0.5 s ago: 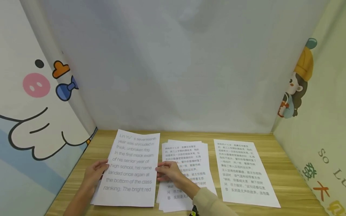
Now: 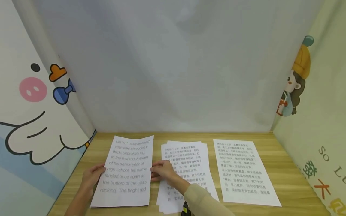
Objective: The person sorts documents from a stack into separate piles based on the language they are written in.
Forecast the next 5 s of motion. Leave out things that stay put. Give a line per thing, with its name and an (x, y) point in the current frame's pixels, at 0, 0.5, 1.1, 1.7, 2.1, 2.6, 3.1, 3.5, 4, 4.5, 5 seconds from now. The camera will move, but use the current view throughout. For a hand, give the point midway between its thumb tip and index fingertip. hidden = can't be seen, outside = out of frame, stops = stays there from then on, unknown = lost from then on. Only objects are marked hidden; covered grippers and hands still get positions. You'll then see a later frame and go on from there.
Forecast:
white sheet with Chinese text: (185, 174) (185, 174) (185, 174) (185, 174) (185, 174) (185, 174) (186, 179) (186, 182) (185, 183) (184, 184) (185, 189)
left hand: (107, 163) (105, 164) (115, 164) (135, 166) (149, 173) (159, 169) (161, 167) (162, 167) (162, 165) (161, 168) (162, 174)
right hand: (150, 165) (152, 165) (159, 166) (175, 164) (194, 166) (205, 164) (204, 165) (205, 165) (204, 166) (203, 168) (205, 171)

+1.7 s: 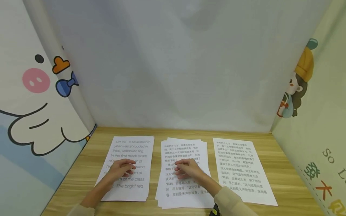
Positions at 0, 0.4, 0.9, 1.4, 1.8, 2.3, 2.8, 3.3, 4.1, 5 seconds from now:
white sheet with Chinese text: (184, 170) (184, 170) (184, 170) (186, 172) (186, 174) (186, 174) (186, 177) (187, 180) (191, 181) (201, 171)
left hand: (134, 161) (149, 168) (159, 166) (161, 163) (161, 163) (161, 161) (160, 164) (162, 170) (166, 170) (175, 164)
right hand: (174, 161) (192, 164) (204, 162) (203, 163) (204, 163) (203, 164) (201, 166) (203, 169) (207, 170) (219, 166)

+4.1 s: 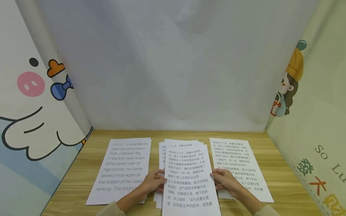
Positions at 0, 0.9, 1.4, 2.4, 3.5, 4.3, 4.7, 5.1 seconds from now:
white sheet with Chinese text: (189, 179) (198, 170) (208, 167) (229, 164) (238, 166) stops
left hand: (164, 171) (173, 165) (183, 161) (203, 161) (211, 160) (211, 160) (209, 160) (197, 155)
right hand: (205, 170) (216, 166) (225, 164) (244, 161) unknown

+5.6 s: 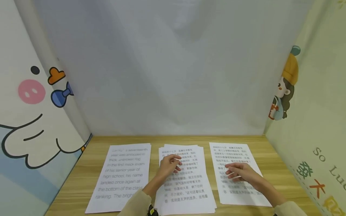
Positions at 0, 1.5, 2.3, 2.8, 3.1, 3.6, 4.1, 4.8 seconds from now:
white sheet with Chinese text: (183, 177) (183, 177) (182, 178) (181, 178) (180, 177) (184, 173) (190, 170) (201, 170)
left hand: (177, 157) (159, 168) (159, 167) (157, 169) (156, 169) (159, 169) (164, 167) (175, 166)
right hand: (221, 164) (204, 173) (200, 173) (200, 175) (200, 174) (203, 172) (210, 171) (220, 171)

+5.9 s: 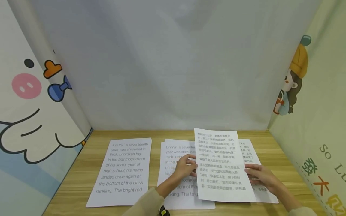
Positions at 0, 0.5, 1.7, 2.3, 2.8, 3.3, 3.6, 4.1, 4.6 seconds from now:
white sheet with Chinese text: (221, 163) (233, 162) (243, 166) stops
left hand: (194, 158) (206, 158) (215, 161) (214, 163) (203, 162) (182, 164) (171, 169) (160, 167) (160, 168)
right hand: (239, 165) (249, 164) (256, 165) (261, 165) (256, 164) (240, 163) (229, 163) (214, 163) (207, 167)

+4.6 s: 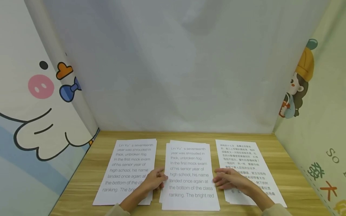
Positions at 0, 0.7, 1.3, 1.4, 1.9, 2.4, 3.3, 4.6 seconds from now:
right hand: (211, 169) (209, 170) (207, 170) (206, 171) (206, 173) (206, 175) (209, 172) (206, 169)

